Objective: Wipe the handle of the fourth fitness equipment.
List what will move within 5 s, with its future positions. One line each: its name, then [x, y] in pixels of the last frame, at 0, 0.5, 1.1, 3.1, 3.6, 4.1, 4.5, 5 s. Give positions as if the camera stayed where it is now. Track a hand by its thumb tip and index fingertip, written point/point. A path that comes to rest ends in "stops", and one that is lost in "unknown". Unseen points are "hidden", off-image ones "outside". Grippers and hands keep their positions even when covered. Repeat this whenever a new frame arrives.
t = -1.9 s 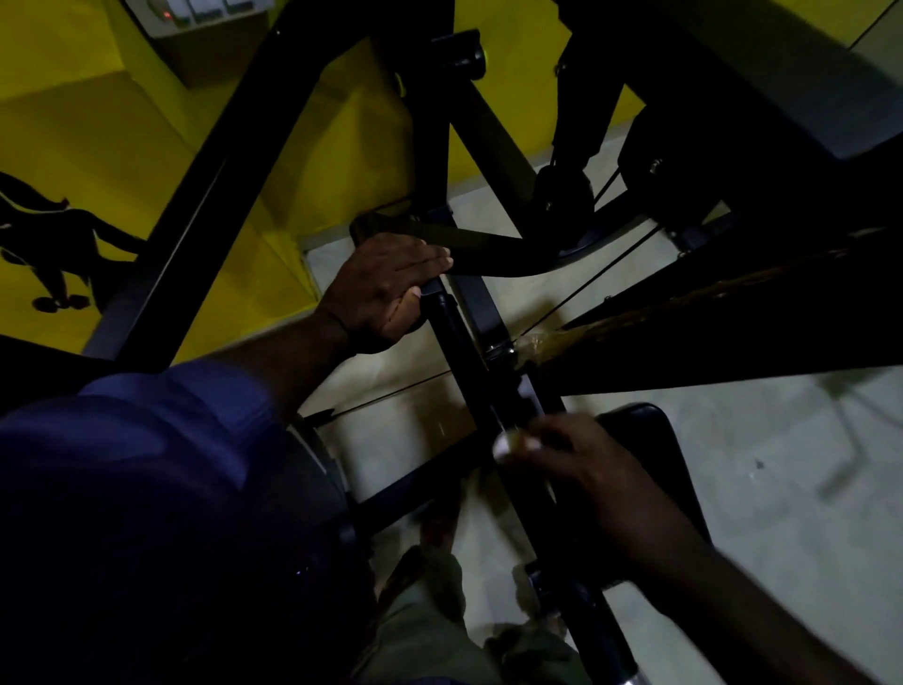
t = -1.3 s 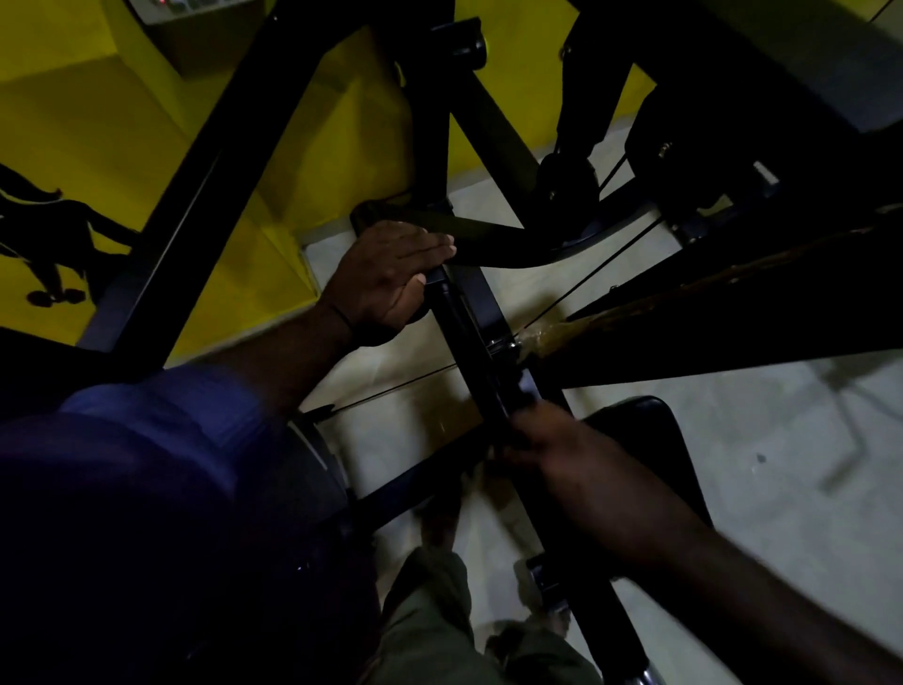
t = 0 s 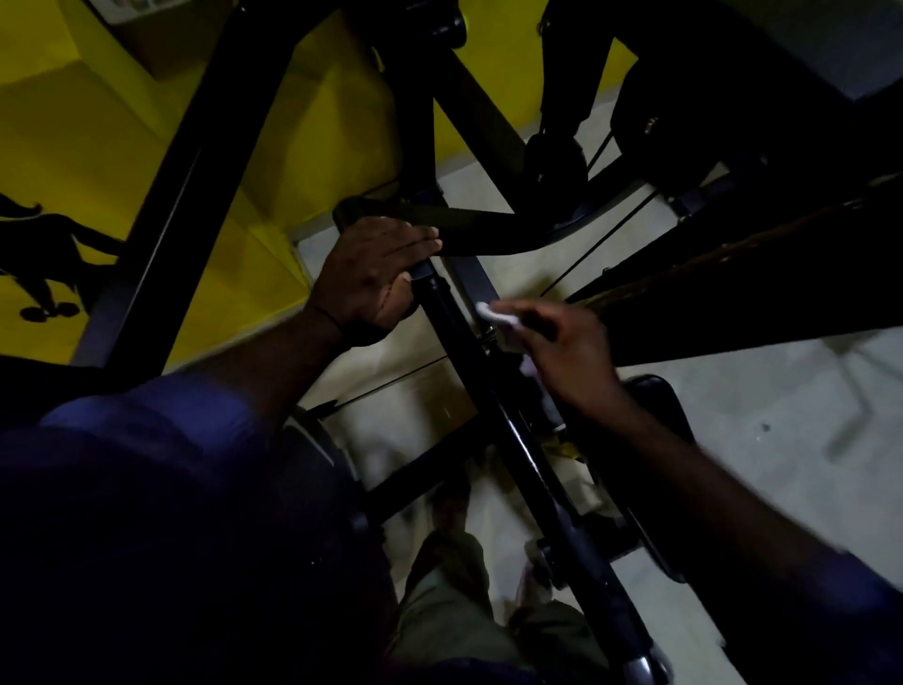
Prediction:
small white wipe: [495, 315] [612, 540] [623, 636] hidden [493, 354] [538, 444] [584, 533] [656, 676]
left hand: [409, 273]/[433, 241] [457, 373]/[445, 311] [498, 460]/[481, 391] [377, 295]/[412, 260] [378, 298]/[407, 257] [431, 336]/[427, 273] [547, 449]/[541, 400] [620, 521]/[609, 492]
right hand: [493, 327]/[478, 311] [618, 536]/[599, 536] outside unknown

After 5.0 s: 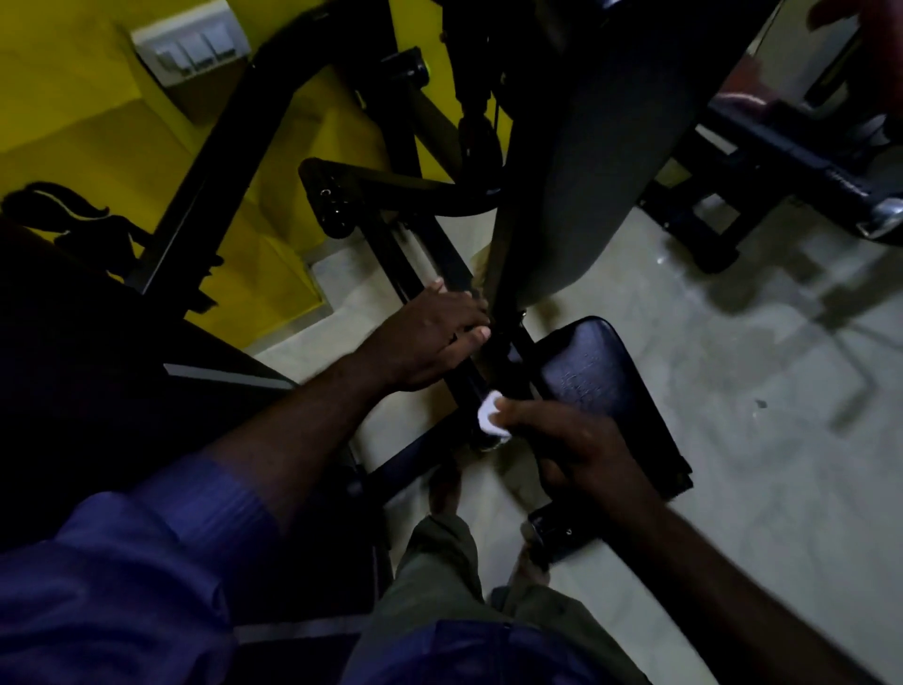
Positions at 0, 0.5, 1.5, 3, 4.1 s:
small white wipe: [492, 415] [508, 422] [502, 447] [508, 448] outside
left hand: [482, 332]/[486, 328] [503, 341]/[485, 342] [506, 337]/[484, 338] [489, 333]/[475, 343] [858, 318]/[823, 307]
right hand: [542, 454]/[498, 420] [517, 429]/[506, 410] [479, 457]/[513, 417] [468, 460]/[499, 409] outside

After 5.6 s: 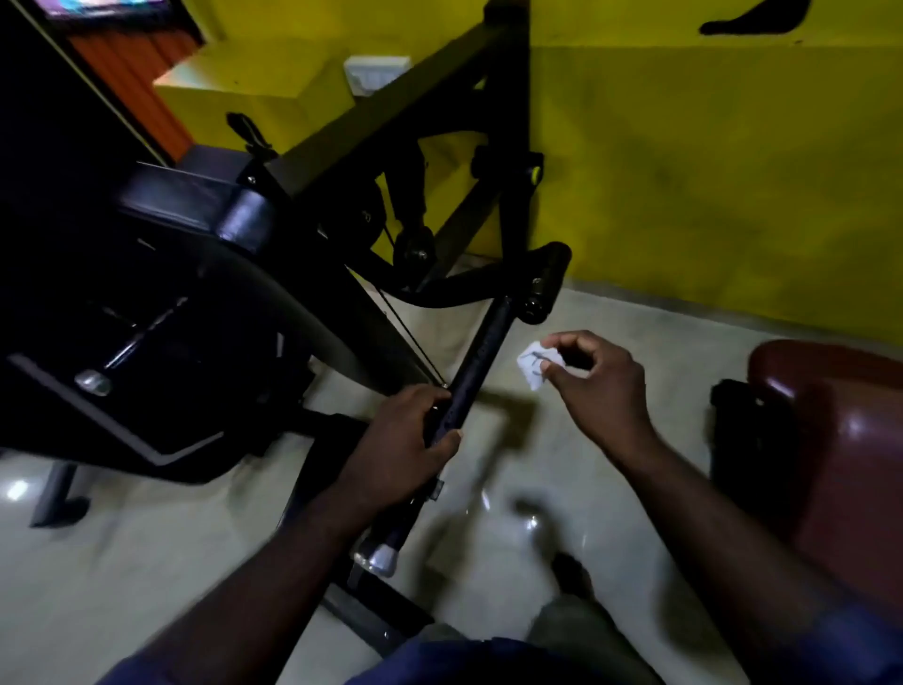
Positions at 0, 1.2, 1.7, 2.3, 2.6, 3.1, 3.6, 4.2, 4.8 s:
small white wipe: [538, 362] [487, 318] [486, 316] [461, 362] [483, 316] [484, 334] [509, 337] [463, 357] [498, 344]
left hand: [459, 428]/[451, 395] [407, 462]/[390, 459] [405, 461]/[390, 461] [405, 462]/[392, 462] [408, 462]/[396, 460] [439, 483]/[408, 439] [436, 484]/[410, 439] [432, 488]/[406, 445] [429, 483]/[393, 440]
right hand: [548, 356]/[545, 339] [516, 338]/[486, 330] [515, 325]/[493, 319] [496, 374]/[472, 368] [507, 335]/[490, 324] [511, 361]/[485, 344] [511, 348]/[506, 336] [489, 367]/[480, 355] [506, 362]/[494, 344]

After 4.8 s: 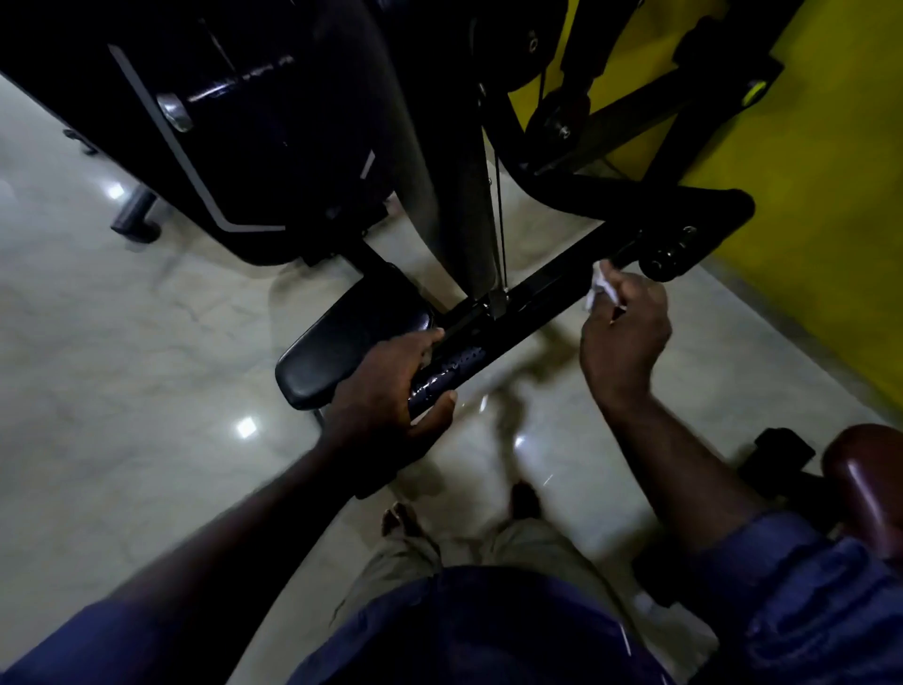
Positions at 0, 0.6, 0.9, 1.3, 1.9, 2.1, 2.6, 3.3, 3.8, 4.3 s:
small white wipe: [601, 285] [422, 370] [478, 338] [443, 351] [516, 316] [539, 305] [593, 280] [457, 411] [377, 432] hidden
left hand: [452, 392]/[436, 328] [378, 431]/[376, 363] [339, 434]/[361, 365] [359, 375]/[388, 328] [406, 327]/[440, 289] [442, 323]/[477, 282] [497, 339]/[517, 310] [500, 344]/[511, 317] [422, 384]/[475, 338] [411, 397]/[465, 359]
right hand: [599, 311]/[597, 283] [435, 393]/[415, 373] [494, 370]/[464, 327] [460, 361]/[435, 344] [506, 312]/[490, 320] [596, 265]/[573, 260] [577, 311]/[572, 297] [451, 392]/[454, 385] [376, 441]/[377, 420] [351, 461]/[359, 408]

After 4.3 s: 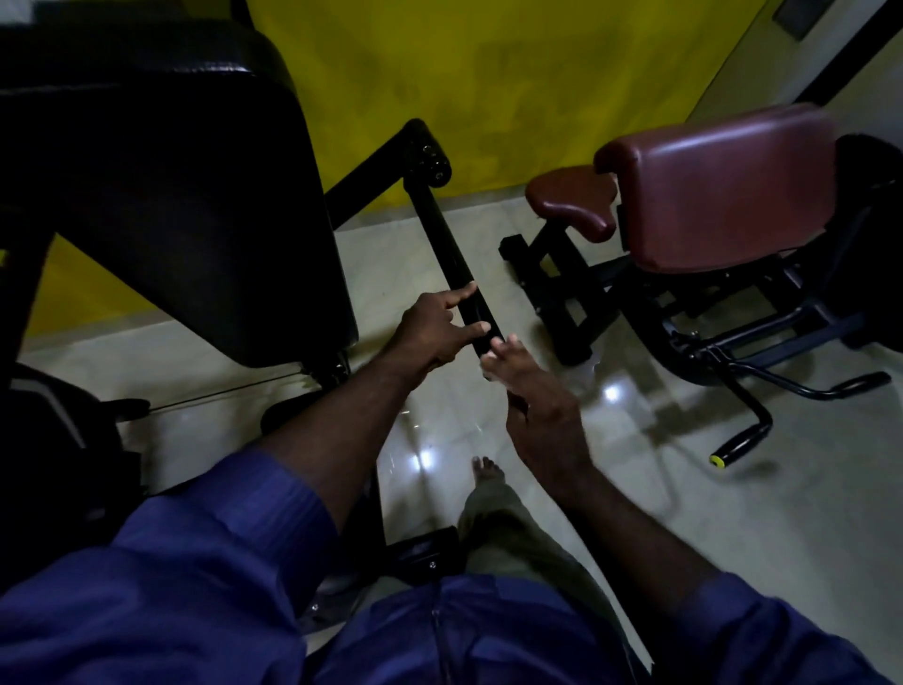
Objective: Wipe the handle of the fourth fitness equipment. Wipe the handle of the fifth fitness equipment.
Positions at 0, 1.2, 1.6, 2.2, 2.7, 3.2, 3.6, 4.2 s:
small white wipe: hidden [484, 370] [489, 368] [497, 365] [502, 364] [508, 363] [510, 368] [796, 393]
left hand: [488, 325]/[471, 283] [485, 333]/[478, 283] [463, 333]/[452, 331] [406, 386]/[426, 391] [405, 375]/[428, 380] [488, 344]/[471, 326] [488, 344]/[478, 325] [752, 341]/[751, 326]
right hand: [522, 387]/[490, 356] [521, 357]/[489, 365] [518, 364]/[512, 381] [510, 337]/[494, 355] [498, 382]/[492, 386] [524, 361]/[514, 350] [509, 368]/[493, 370] [804, 387]/[805, 395]

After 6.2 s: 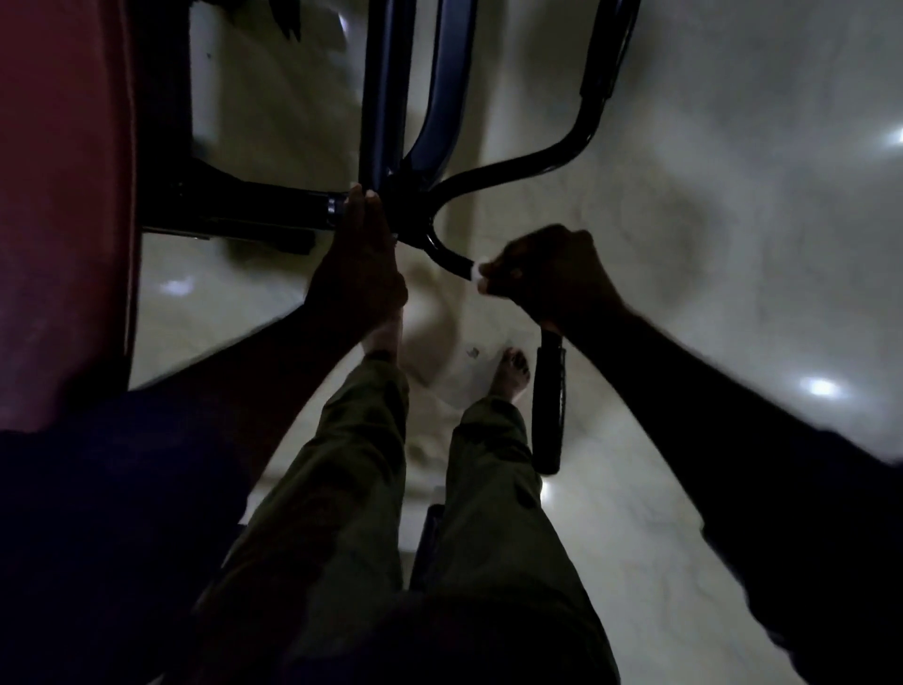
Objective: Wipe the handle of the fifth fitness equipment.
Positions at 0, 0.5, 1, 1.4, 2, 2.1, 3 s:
small white wipe: hidden [557, 337] [563, 352] [566, 375] [540, 441] [532, 453] [555, 472]

